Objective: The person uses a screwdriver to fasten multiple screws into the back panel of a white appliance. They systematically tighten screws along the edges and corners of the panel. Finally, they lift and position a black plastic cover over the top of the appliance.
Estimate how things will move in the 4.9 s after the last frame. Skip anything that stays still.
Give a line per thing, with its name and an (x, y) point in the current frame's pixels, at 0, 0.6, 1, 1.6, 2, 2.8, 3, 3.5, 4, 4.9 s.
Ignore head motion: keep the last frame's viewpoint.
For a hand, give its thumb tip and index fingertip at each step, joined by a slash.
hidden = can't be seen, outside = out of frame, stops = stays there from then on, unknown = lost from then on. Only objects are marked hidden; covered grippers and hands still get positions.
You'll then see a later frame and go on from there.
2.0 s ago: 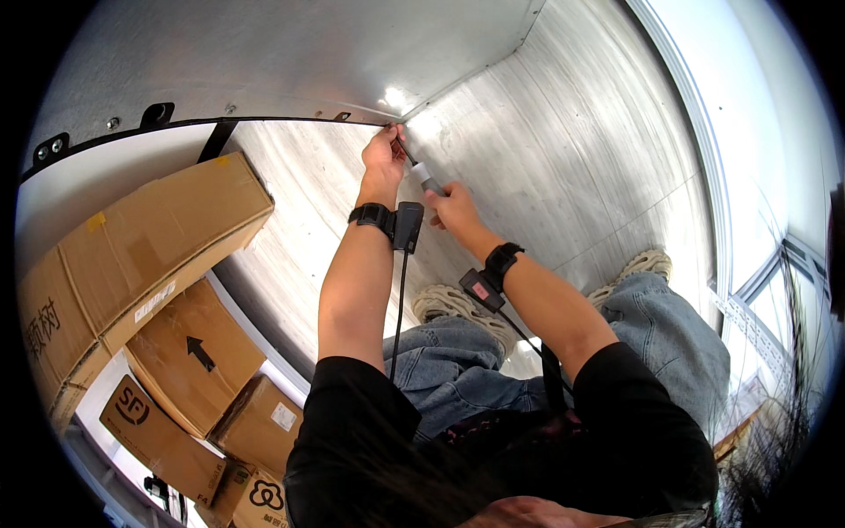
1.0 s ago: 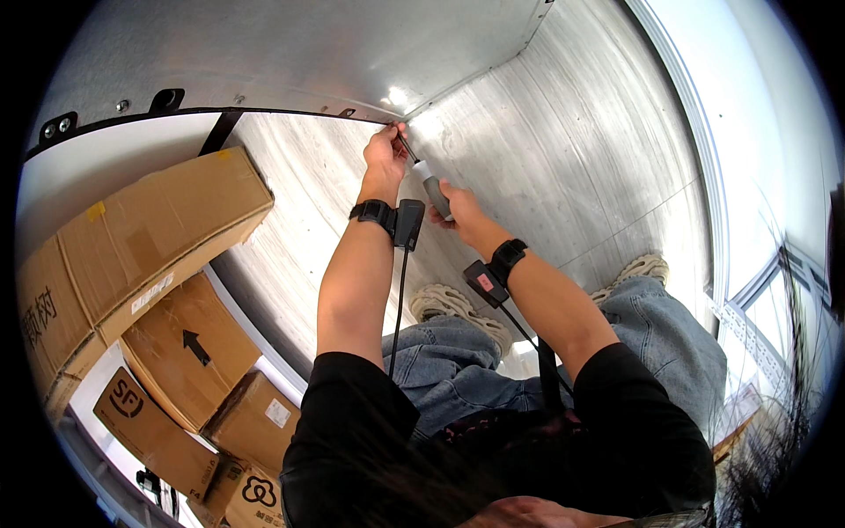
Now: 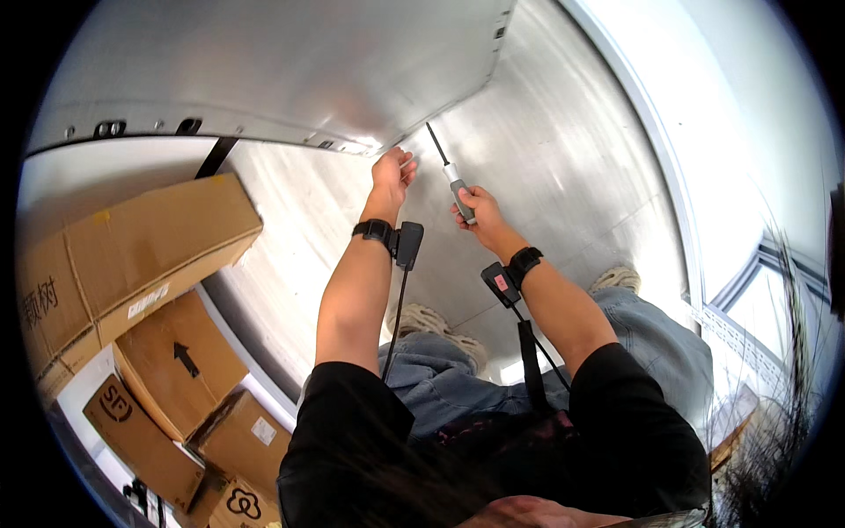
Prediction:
gray-handled screwdriver: (450, 173) (811, 154) (810, 150) (785, 122) (689, 115) (580, 170) (573, 195) (643, 203) (665, 150) (573, 61)
small dark screw: hidden (815, 152) (790, 133) (730, 101) (676, 83) (546, 154) (534, 182) (633, 170) (664, 100) (559, 24)
left hand: (401, 152)/(404, 152) (800, 145)/(796, 137) (803, 141)/(802, 136) (772, 121)/(770, 121) (646, 86)/(645, 88) (523, 157)/(527, 164) (516, 179)/(518, 187) (588, 160)/(595, 170) (625, 98)/(628, 103) (545, 35)/(546, 37)
right hand: (461, 191)/(459, 198) (811, 163)/(808, 164) (810, 155)/(808, 156) (786, 131)/(783, 132) (697, 128)/(695, 128) (594, 181)/(596, 175) (587, 205)/(592, 197) (657, 220)/(658, 214) (676, 168)/(673, 167) (584, 70)/(585, 77)

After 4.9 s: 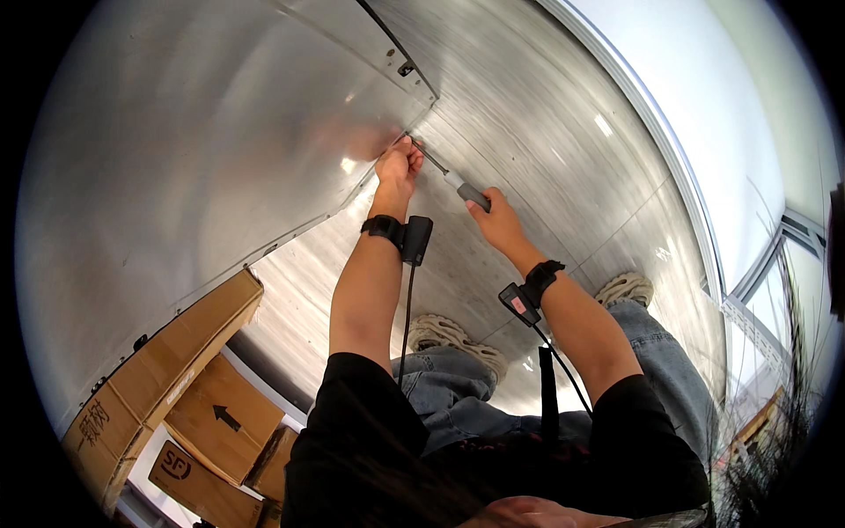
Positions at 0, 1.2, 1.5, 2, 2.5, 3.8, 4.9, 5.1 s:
gray-handled screwdriver: (454, 181) (456, 171) (451, 168) (447, 174) (440, 174) stops
right hand: (469, 203)/(483, 198) (473, 190)/(479, 193) (471, 183)/(474, 192) (472, 187)/(469, 199) (462, 193)/(465, 203) (458, 193)/(462, 204) stops

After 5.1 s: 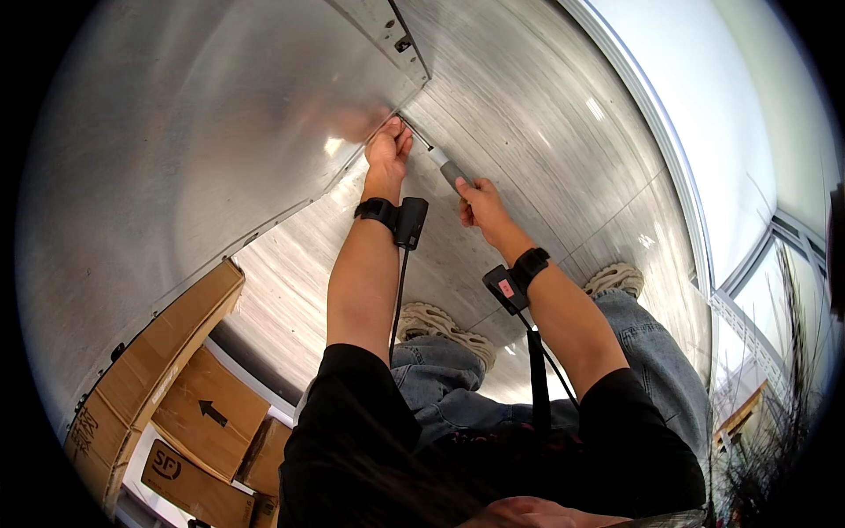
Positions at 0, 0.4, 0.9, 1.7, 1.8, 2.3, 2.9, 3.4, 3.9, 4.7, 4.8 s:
gray-handled screwdriver: (438, 157) (436, 156) (443, 157) (461, 176) (481, 183) hidden hidden hidden hidden hidden hidden
right hand: (462, 172)/(463, 187) (461, 173)/(457, 191) (471, 169)/(462, 193) (496, 191)/(485, 222) (504, 207)/(498, 233) unknown

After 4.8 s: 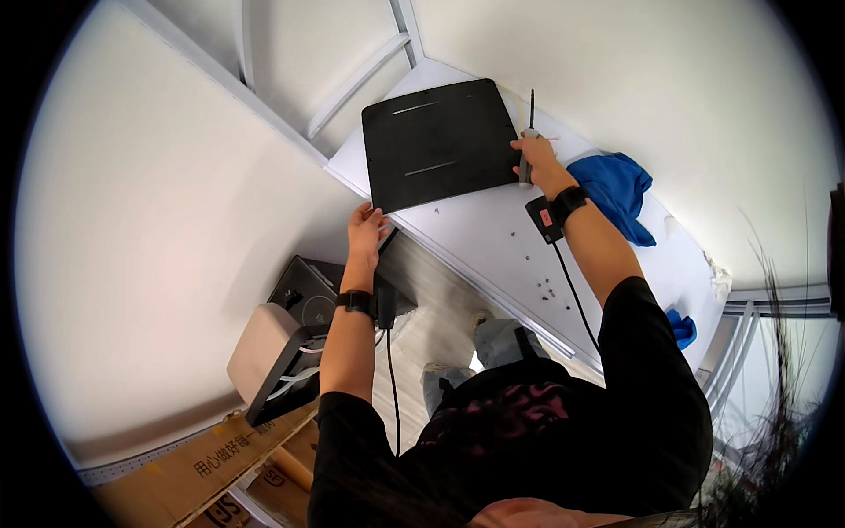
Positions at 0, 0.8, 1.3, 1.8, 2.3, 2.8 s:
gray-handled screwdriver: (531, 135) (356, 267) (252, 470) (229, 495) (242, 466) (245, 432)
black plastic cover: (440, 143) (256, 279) (219, 463) (209, 488) (233, 474) (237, 442)
left hand: (377, 211)/(371, 204) (263, 370)/(250, 359) (244, 493)/(238, 489) (226, 512)/(222, 503) (226, 481)/(226, 480) (235, 452)/(233, 448)
right hand: (512, 141)/(520, 136) (336, 270)/(351, 263) (245, 470)/(253, 463) (225, 494)/(228, 490) (244, 468)/(240, 463) (248, 433)/(242, 432)

